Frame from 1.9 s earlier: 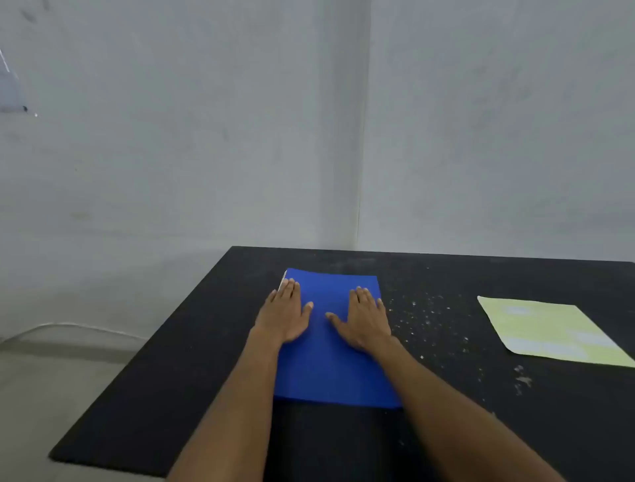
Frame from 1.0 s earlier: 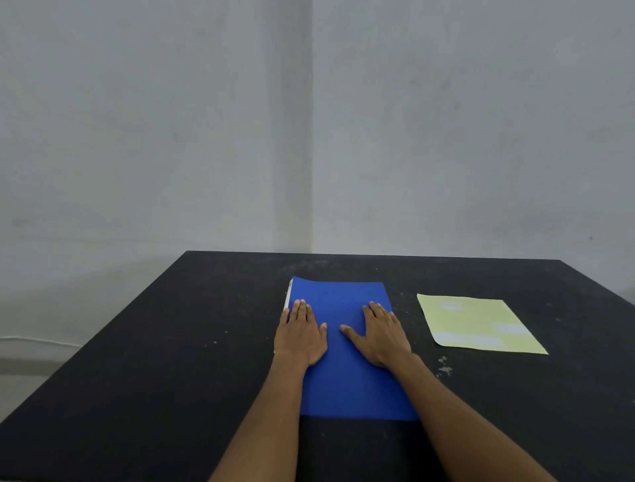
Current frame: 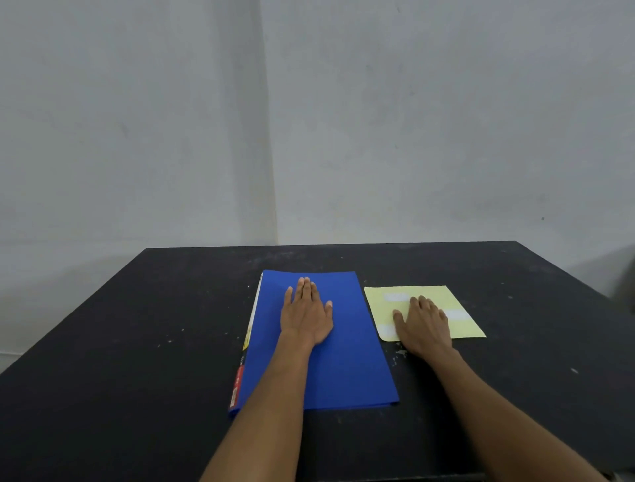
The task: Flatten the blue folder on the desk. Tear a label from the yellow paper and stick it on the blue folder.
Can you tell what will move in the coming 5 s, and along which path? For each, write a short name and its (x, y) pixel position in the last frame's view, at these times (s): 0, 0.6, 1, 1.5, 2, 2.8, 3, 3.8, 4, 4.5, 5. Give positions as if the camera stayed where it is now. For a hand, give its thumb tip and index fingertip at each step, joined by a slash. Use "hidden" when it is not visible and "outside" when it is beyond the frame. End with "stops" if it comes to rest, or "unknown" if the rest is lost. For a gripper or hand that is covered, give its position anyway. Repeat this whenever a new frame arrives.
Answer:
small white label: (397, 297) (397, 297) (397, 297) (394, 293) (401, 285) (387, 287) (388, 285) (320, 263) (289, 264) (275, 271) (276, 275)
left hand: (328, 300)/(309, 280) (383, 307)/(366, 285) (384, 307)/(366, 285) (383, 308)/(366, 285) (384, 307)/(366, 284) (378, 307)/(357, 270) (379, 309)/(367, 286) (312, 251)/(310, 270) (282, 270)/(285, 268) (270, 276)/(265, 271) (260, 272)/(261, 269)
right hand: (398, 310)/(416, 298) (409, 292)/(410, 299) (410, 292)/(410, 295) (410, 291)/(408, 294) (421, 290)/(415, 294) (403, 283)/(407, 290) (407, 283)/(409, 288) (338, 266)/(337, 268) (307, 265)/(306, 267) (291, 271)/(303, 263) (290, 274)/(303, 265)

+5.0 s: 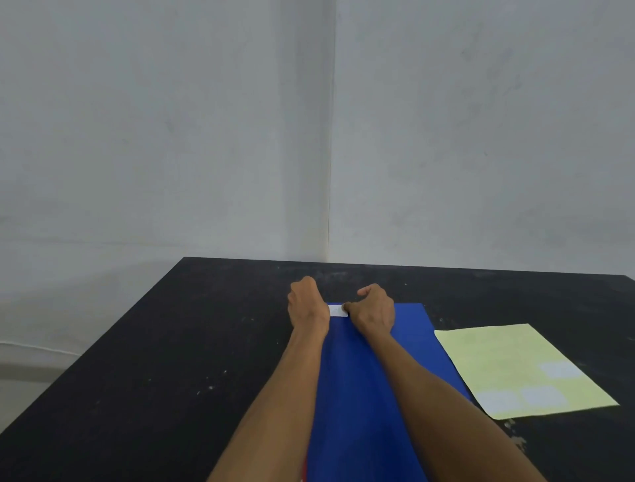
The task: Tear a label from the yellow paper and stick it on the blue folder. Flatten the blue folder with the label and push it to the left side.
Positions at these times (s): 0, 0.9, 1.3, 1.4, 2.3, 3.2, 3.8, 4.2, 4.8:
blue folder: (366, 395) (366, 395) (366, 395) (366, 395) (366, 395) (366, 395) (366, 395) (377, 389) (303, 383)
small white label: (337, 310) (334, 310) (336, 310) (336, 310) (245, 265) stops
left hand: (312, 299)/(314, 298) (315, 303)/(314, 300) (320, 307)/(319, 306) (322, 308)/(320, 309) (321, 310)/(323, 311) (372, 382)/(347, 346) (372, 388)/(344, 349) (369, 387)/(341, 348) (290, 379)/(273, 340)
right hand: (347, 305)/(363, 294) (348, 304)/(357, 297) (337, 305)/(335, 305) (335, 307)/(334, 306) (359, 310)/(365, 298) (397, 385)/(416, 353) (395, 387)/(415, 355) (391, 386)/(412, 355) (311, 380)/(342, 349)

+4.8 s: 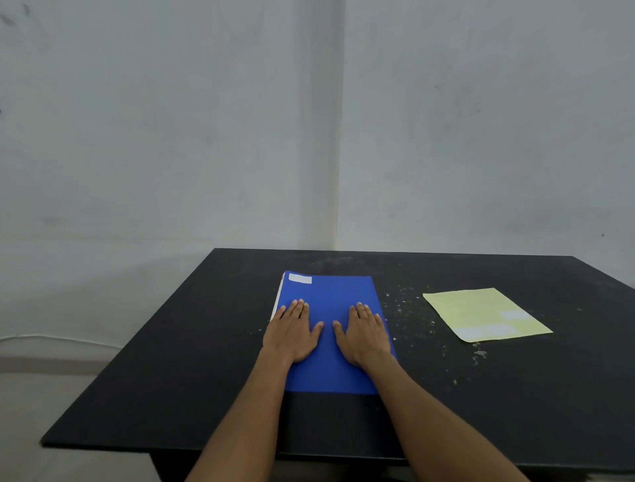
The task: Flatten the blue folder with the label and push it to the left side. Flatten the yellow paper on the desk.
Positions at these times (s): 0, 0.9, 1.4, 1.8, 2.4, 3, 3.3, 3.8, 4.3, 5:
blue folder: (327, 330) (278, 313) (284, 291) (284, 287) stops
yellow label sheet: (484, 313) (484, 313) (484, 313) (484, 313) (484, 313) (484, 313) (484, 313) (477, 312) (448, 287) (432, 267)
left hand: (321, 322)/(304, 299) (269, 303)/(258, 284) (276, 283)/(265, 268) (277, 280)/(267, 265) (274, 273)/(264, 259) (354, 279)/(339, 265) (421, 292)/(402, 276) (467, 315)/(442, 287) (435, 286)/(421, 271) (419, 267)/(410, 254)
right hand: (336, 321)/(356, 303) (284, 302)/(306, 287) (293, 284)/(315, 270) (293, 280)/(315, 267) (293, 276)/(314, 265) (383, 280)/(402, 269) (454, 292)/(472, 283) (482, 305)/(498, 296) (454, 281)/(469, 275) (439, 264)/(453, 259)

